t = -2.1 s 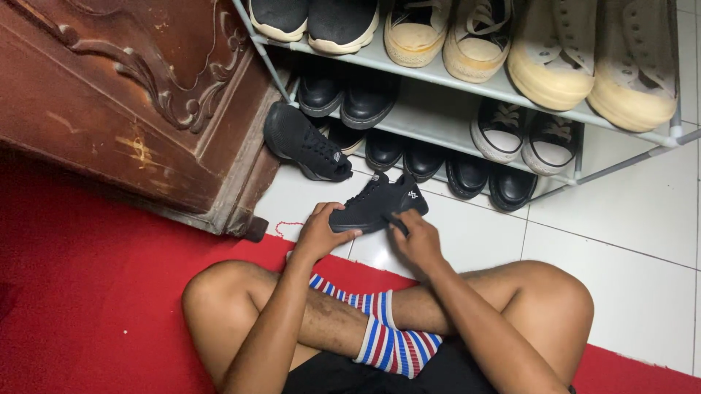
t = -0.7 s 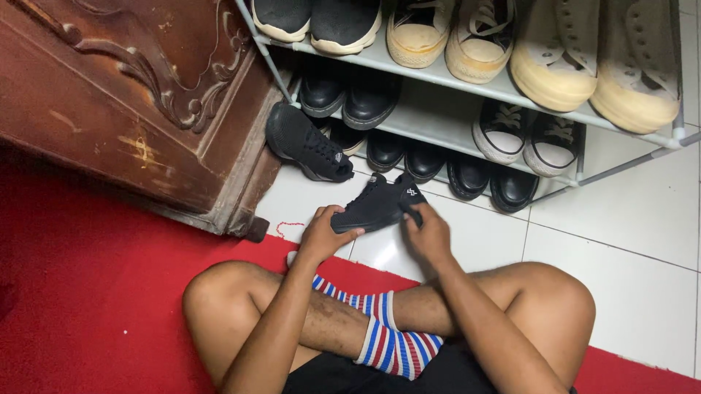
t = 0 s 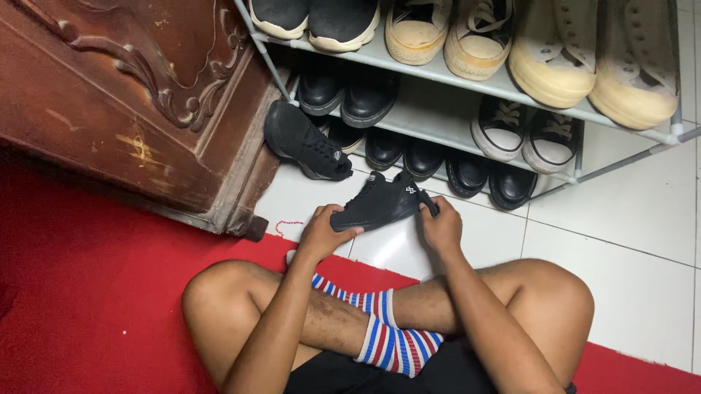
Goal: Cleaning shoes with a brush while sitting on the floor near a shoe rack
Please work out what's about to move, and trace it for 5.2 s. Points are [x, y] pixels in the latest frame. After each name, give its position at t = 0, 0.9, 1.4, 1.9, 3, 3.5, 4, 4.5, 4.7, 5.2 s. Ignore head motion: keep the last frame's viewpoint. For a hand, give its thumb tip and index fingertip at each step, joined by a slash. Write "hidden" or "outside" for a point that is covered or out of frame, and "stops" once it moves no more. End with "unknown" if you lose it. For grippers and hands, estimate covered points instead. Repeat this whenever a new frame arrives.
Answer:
small black shoe brush: [428, 202] [434, 203] [401, 221] [431, 203] [433, 199] [424, 206] [406, 214] [425, 200] [401, 220] [436, 201]
right hand: [424, 207]/[427, 206] [427, 205]/[430, 204] [395, 224]/[396, 219] [426, 206]/[427, 207] [425, 202]/[427, 200] [414, 205]/[419, 201] [399, 218]/[400, 211] [420, 206]/[423, 202] [393, 224]/[395, 217] [429, 204]/[431, 203]

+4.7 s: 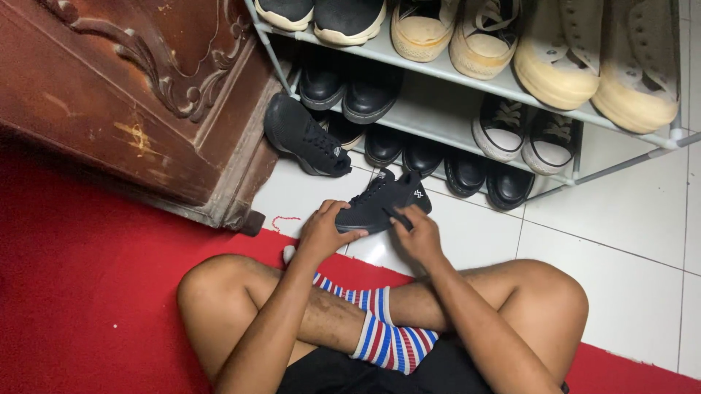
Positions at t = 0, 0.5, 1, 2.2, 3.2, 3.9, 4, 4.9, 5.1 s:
black sneaker with white logo: [382, 202] [383, 207] [383, 206] [385, 210] [378, 209] [377, 222] [378, 221] stops
small black shoe brush: [400, 218] [434, 200] [404, 213] [410, 220] [408, 216] [412, 221] [415, 221] [417, 210] [402, 220]
left hand: [363, 236]/[350, 208] [363, 238]/[349, 210] [365, 236]/[348, 211] [367, 243]/[363, 213] [359, 234]/[357, 215] [360, 250]/[356, 219] [361, 251]/[357, 219] [346, 253]/[365, 217] [348, 256]/[370, 223]
right hand: [392, 222]/[394, 214] [428, 202]/[430, 201] [396, 218]/[399, 210] [401, 222]/[403, 215] [399, 216]/[401, 209] [402, 221]/[403, 213] [406, 221]/[405, 214] [411, 212]/[411, 209] [393, 222]/[395, 213]

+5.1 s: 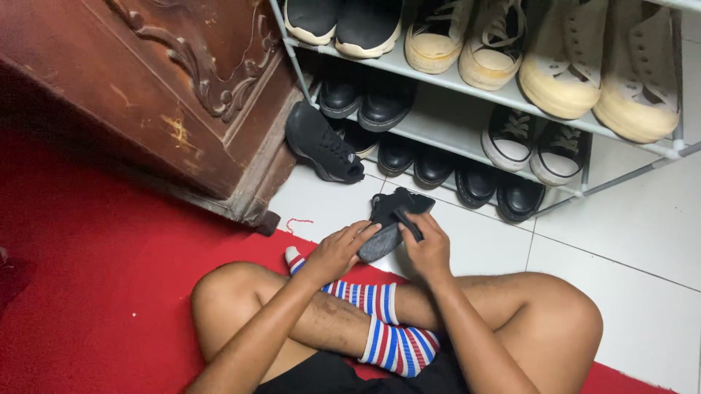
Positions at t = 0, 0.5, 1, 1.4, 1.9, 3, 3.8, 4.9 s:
small black shoe brush: [410, 224] [421, 217] [424, 213] [431, 212] [416, 224] [399, 229] [407, 226] [432, 215]
right hand: [401, 226]/[403, 217] [415, 219]/[416, 214] [423, 217]/[423, 214] [429, 213]/[431, 211] [409, 225]/[409, 220] [392, 230]/[392, 219] [399, 229]/[403, 216] [426, 217]/[429, 211]

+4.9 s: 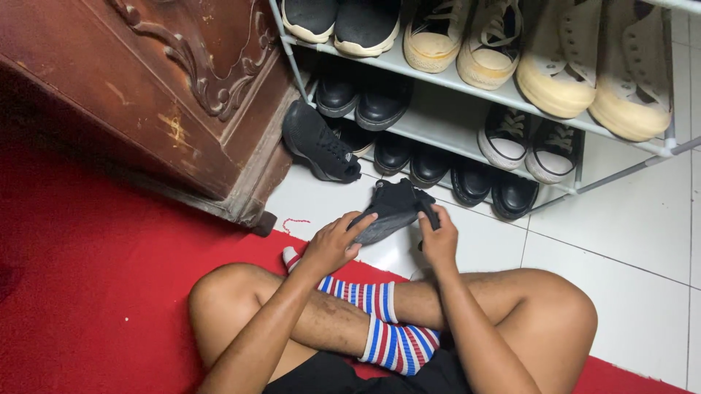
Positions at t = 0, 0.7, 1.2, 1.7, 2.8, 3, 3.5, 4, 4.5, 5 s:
black sneaker with white logo: [391, 209] [390, 209] [393, 207] [392, 209] [389, 233] [387, 237] [380, 231] [369, 224] [370, 204] [372, 210]
small black shoe brush: [429, 212] [412, 220] [395, 228] [428, 210] [416, 216] [417, 214] [409, 232] [410, 234] [384, 238] [393, 231]
left hand: [356, 246]/[374, 216] [358, 246]/[376, 218] [360, 245]/[376, 218] [360, 244]/[377, 218] [369, 258]/[370, 225] [375, 252]/[372, 219] [359, 257]/[349, 230] [346, 256]/[334, 230] [356, 246]/[353, 229] [352, 248]/[346, 229]
right hand: [423, 214]/[426, 208] [403, 223]/[406, 210] [385, 229]/[386, 218] [422, 213]/[422, 208] [410, 218]/[412, 212] [407, 217]/[411, 207] [400, 233]/[403, 221] [404, 236]/[404, 228] [376, 239]/[373, 229] [386, 233]/[385, 222]

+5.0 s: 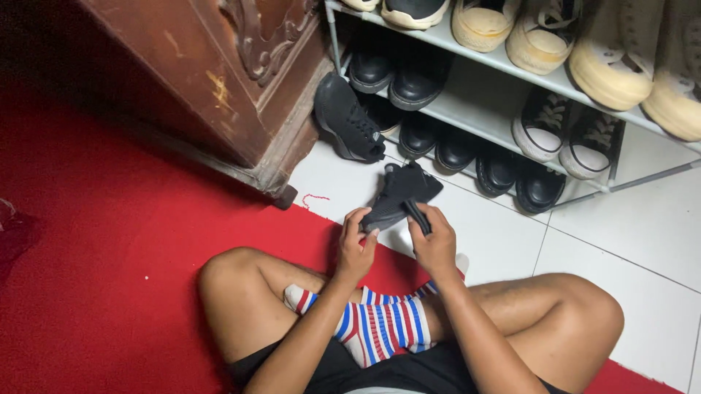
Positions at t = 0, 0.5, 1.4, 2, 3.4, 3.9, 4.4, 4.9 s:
small black shoe brush: [418, 217] [434, 206] [441, 212] [435, 215] [418, 222] [437, 214] stops
left hand: [374, 230]/[370, 211] [383, 234]/[376, 212] [387, 237]/[383, 215] [386, 234]/[381, 212] [377, 234]/[376, 208] stops
right hand: [410, 219]/[411, 207] [425, 211]/[424, 201] [432, 215]/[430, 206] [429, 212]/[429, 207] [407, 220]/[407, 210] [431, 212]/[431, 208] stops

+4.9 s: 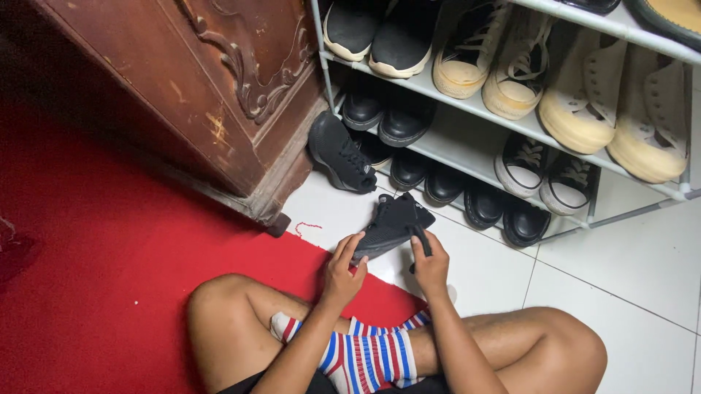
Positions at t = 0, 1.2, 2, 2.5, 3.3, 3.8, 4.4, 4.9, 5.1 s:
small black shoe brush: [422, 241] [414, 244] [424, 242] [418, 241] [420, 244] [407, 252] [413, 249] [422, 242] [410, 247]
right hand: [416, 238]/[416, 231] [408, 241]/[408, 234] [418, 240]/[419, 233] [410, 240]/[414, 232] [414, 241]/[416, 234] [398, 250]/[400, 240] [406, 246]/[410, 237] [416, 239]/[420, 231] [404, 246]/[407, 235]

